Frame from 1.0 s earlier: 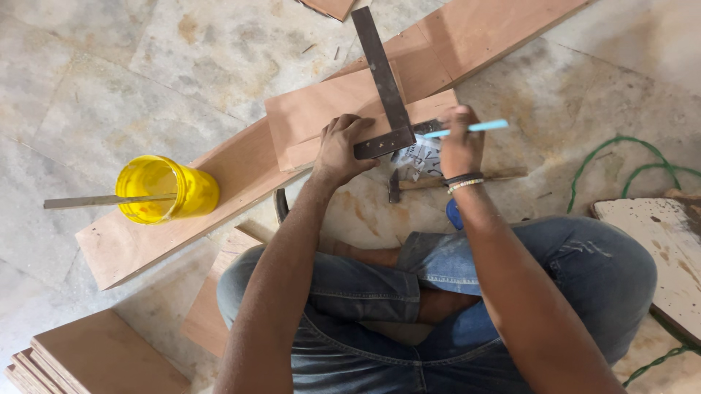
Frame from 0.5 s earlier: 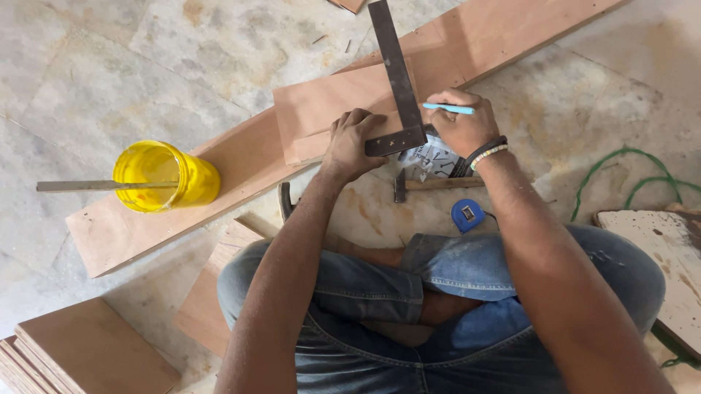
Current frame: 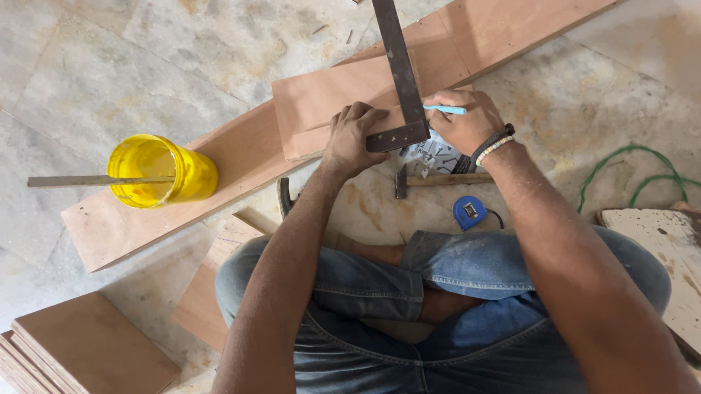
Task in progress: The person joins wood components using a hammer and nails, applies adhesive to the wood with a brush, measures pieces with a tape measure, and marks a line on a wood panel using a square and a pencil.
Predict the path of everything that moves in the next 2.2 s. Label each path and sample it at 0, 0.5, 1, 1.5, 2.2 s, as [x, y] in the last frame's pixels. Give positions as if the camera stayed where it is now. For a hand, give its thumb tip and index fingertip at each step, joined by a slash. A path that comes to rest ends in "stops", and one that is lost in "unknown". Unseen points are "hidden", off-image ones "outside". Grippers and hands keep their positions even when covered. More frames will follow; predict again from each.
light blue pencil: [446, 109] [442, 104] [444, 106] [526, 68] hidden
right hand: [432, 111]/[427, 103] [429, 108]/[426, 101] [431, 110]/[427, 104] [490, 85]/[489, 83] [534, 180]/[540, 170]

